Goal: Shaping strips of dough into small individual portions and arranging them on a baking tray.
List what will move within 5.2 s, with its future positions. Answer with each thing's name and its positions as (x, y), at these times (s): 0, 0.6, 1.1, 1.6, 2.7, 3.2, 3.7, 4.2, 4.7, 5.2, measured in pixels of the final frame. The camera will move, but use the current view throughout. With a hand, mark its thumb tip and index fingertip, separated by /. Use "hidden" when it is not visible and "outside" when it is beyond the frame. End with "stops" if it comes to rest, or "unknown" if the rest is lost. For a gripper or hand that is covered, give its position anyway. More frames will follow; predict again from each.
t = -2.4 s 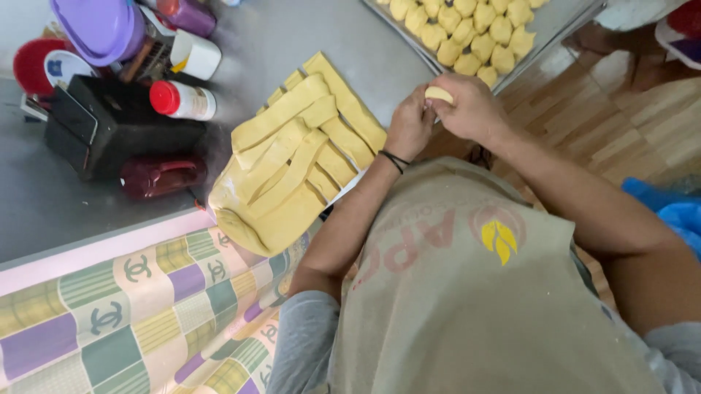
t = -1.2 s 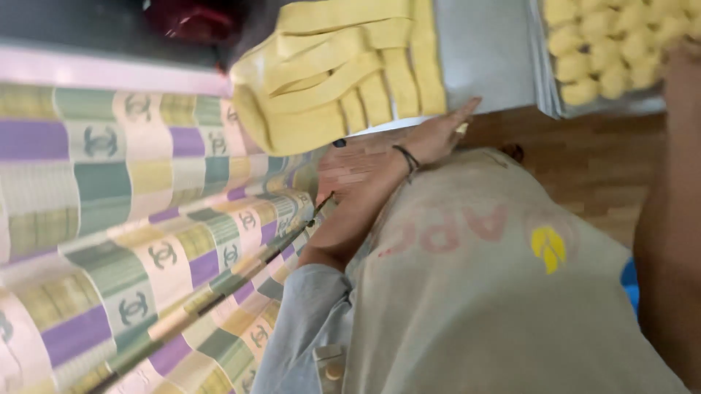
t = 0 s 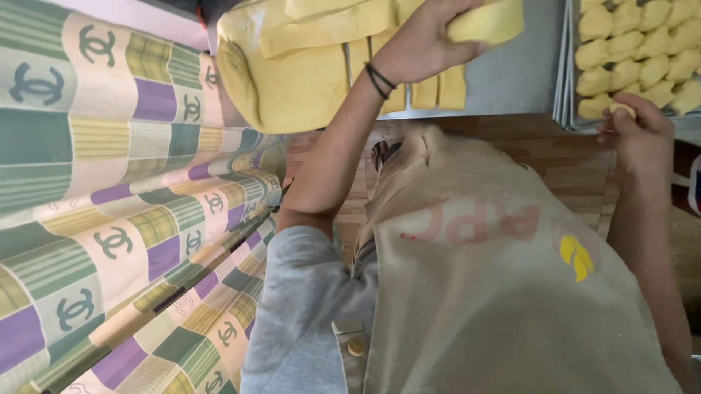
long yellow dough strip: (490, 22) (463, 54) (453, 72) (429, 56) (452, 81) (400, 102) (398, 105) (456, 107) (474, 99) (411, 110)
small dough portion: hidden hidden hidden hidden hidden hidden hidden (613, 96) outside outside
left hand: (484, 52)/(490, 12) (426, 78)/(420, 51) (422, 104)/(425, 79) (380, 89)/(384, 67) (428, 111)/(425, 88) (487, 95)/(508, 56) (487, 88)/(515, 58) (551, 109)/(546, 112) (523, 78)/(550, 31) (489, 127)/(510, 94)
right hand: (616, 107)/(613, 97) (540, 9)/(533, 1) (489, 92)/(510, 66) unknown

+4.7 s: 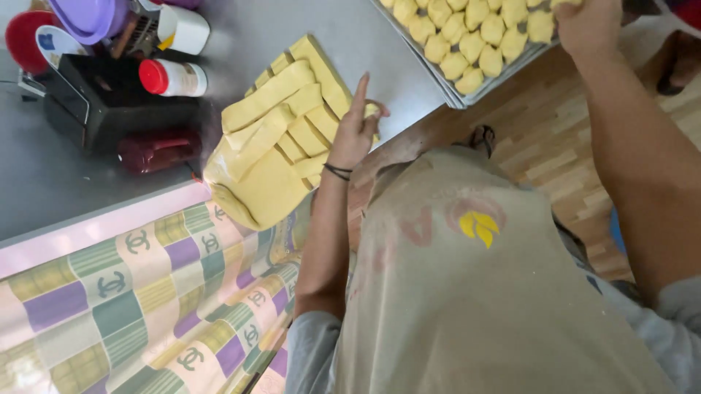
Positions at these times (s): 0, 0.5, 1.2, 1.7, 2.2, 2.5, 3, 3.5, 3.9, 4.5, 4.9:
long yellow dough strip: (324, 164) (316, 179) (304, 184) (328, 148) (385, 101) (381, 116) (354, 138) (363, 131) (354, 117) (332, 140) (335, 149)
small dough portion: (565, 3) (548, 28) (548, 28) hidden hidden hidden hidden hidden hidden hidden hidden
small dough portion: hidden hidden (386, 118) outside outside stops
left hand: (373, 116)/(363, 80) (395, 152)/(397, 118) (379, 136)/(385, 136) (311, 114)/(295, 82) (381, 123)/(357, 104) (368, 146)/(357, 141) (343, 172)/(334, 152) (333, 161)/(325, 152) (333, 154)/(328, 153) (337, 145)/(335, 119) (334, 161)/(314, 119)
right hand: (562, 9)/(575, 4) (388, 126)/(384, 124) (367, 127)/(371, 118) (593, 20)/outside outside (391, 62)/(394, 44) (357, 89)/(358, 61) (390, 125)/(387, 104) (347, 58)/(349, 37) (333, 151)/(320, 134) (335, 156)/(331, 134)

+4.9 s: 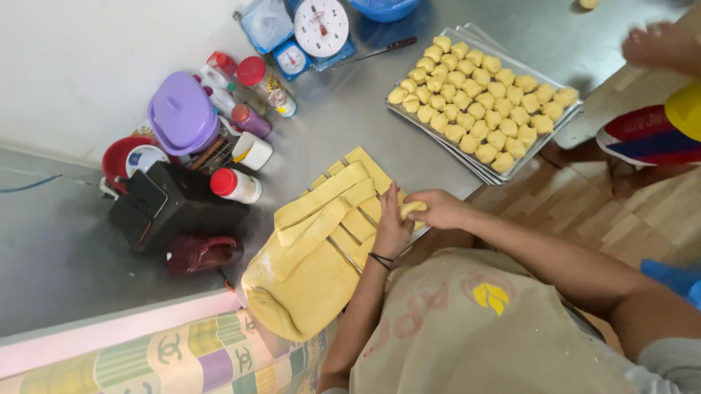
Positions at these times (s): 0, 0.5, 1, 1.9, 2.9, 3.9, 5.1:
long yellow dough strip: (412, 208) (447, 191) (425, 187) (417, 193) (422, 197) (449, 169) (427, 195)
left hand: (412, 219)/(393, 183) (457, 193)/(458, 192) (433, 185)/(411, 154) (426, 190)/(430, 189) (423, 203)/(413, 166) (454, 169)/(454, 161) (425, 206)/(418, 160)
right hand: (412, 214)/(404, 198) (444, 140)/(454, 123) (445, 125)/(435, 117) (408, 189)/(415, 179) (428, 180)/(422, 169) (440, 167)/(444, 156) (421, 202)/(412, 191)

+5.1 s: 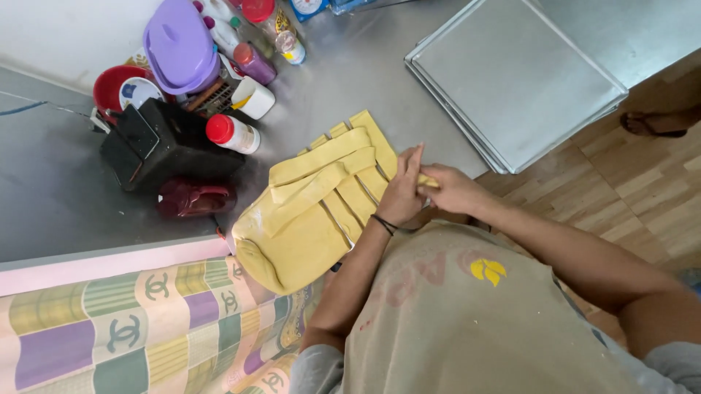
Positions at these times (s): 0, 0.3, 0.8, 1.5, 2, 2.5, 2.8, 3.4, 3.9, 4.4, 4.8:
long yellow dough strip: (426, 181) (429, 163) (433, 164) (414, 177) (458, 155) (450, 153) (442, 172) (488, 201) (528, 135) hidden hidden
long yellow dough strip: (310, 195) (310, 195) (310, 195) (310, 195) (310, 195) (310, 195) (310, 195) (312, 189) (420, 145) (434, 175) (430, 185)
small dough portion: hidden (437, 151) outside hidden hidden hidden hidden hidden hidden hidden hidden
left hand: (422, 192)/(423, 143) (442, 163)/(436, 161) (436, 159)/(431, 130) (412, 184)/(403, 134) (468, 163)/(469, 151) (453, 158)/(439, 116) (424, 191)/(389, 160) (303, 203)/(289, 198) (378, 160)/(364, 153) (430, 194)/(408, 167) (419, 199)/(408, 190)
right hand: (418, 187)/(411, 174) (431, 149)/(430, 144) outside (420, 187)/(399, 160) (455, 131)/(465, 128) (497, 82)/(488, 80) (439, 165)/(437, 169) (488, 194)/(487, 192) (531, 128)/(523, 123) (466, 174)/(452, 143) (455, 179)/(463, 153)

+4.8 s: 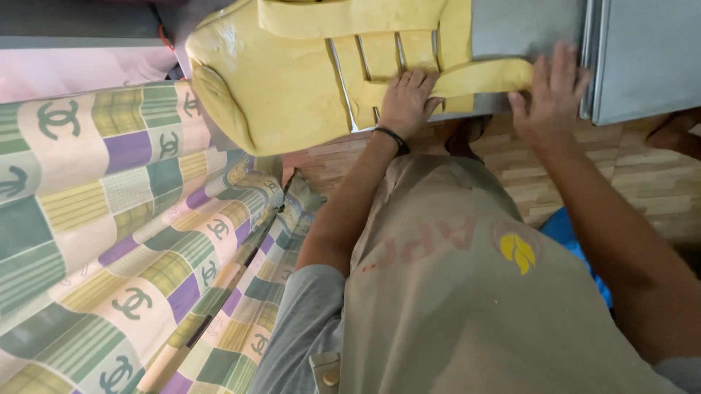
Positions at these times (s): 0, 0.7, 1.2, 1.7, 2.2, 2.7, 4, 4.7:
long yellow dough strip: (466, 79) (439, 52) (432, 74) (421, 78) (457, 55) (453, 72) (451, 78) (506, 71)
left hand: (443, 95)/(435, 74) (417, 93)/(410, 51) (400, 94)/(397, 79) (392, 100)/(393, 82) (456, 70)/(473, 20) (460, 79)/(475, 44) (450, 96)/(478, 39) (516, 79)/(528, 69)
right hand: (506, 92)/(536, 54) (499, 55)/(518, 15) (498, 69)/(515, 29) (485, 34)/outside (459, 65)/(460, 36) (458, 72)/(460, 50) (473, 80)/(471, 55) outside

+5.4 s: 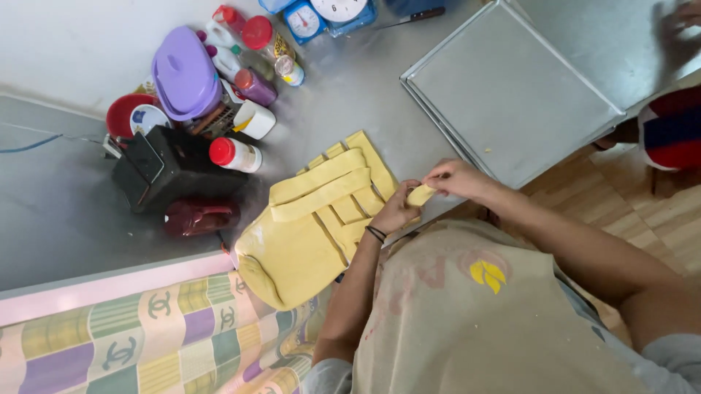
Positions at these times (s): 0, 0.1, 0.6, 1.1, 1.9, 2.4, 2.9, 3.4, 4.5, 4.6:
long yellow dough strip: (418, 196) (417, 192) (417, 184) (430, 178) (410, 180) (417, 179) (434, 189) (430, 176) (426, 181) (425, 180)
small dough portion: hidden hidden (430, 166) outside hidden hidden hidden hidden hidden hidden
small dough portion: hidden hidden hidden hidden (417, 172) (522, 22) hidden hidden hidden hidden
left hand: (422, 207)/(420, 176) (418, 204)/(413, 168) (429, 182)/(432, 187) (431, 179)/(427, 146) (415, 185)/(419, 179) (417, 174)/(421, 154) (443, 202)/(445, 177) (436, 186)/(438, 180) (429, 192)/(427, 159) (423, 191)/(418, 146)
right hand: (425, 183)/(422, 180) (423, 195)/(417, 184) (412, 169)/(421, 166) (528, 41)/(550, 18) (410, 176)/(407, 168) (513, 48)/(528, 18) (443, 168)/(438, 166) (429, 176)/(426, 169) (436, 175)/(428, 164) (424, 186)/(415, 166)

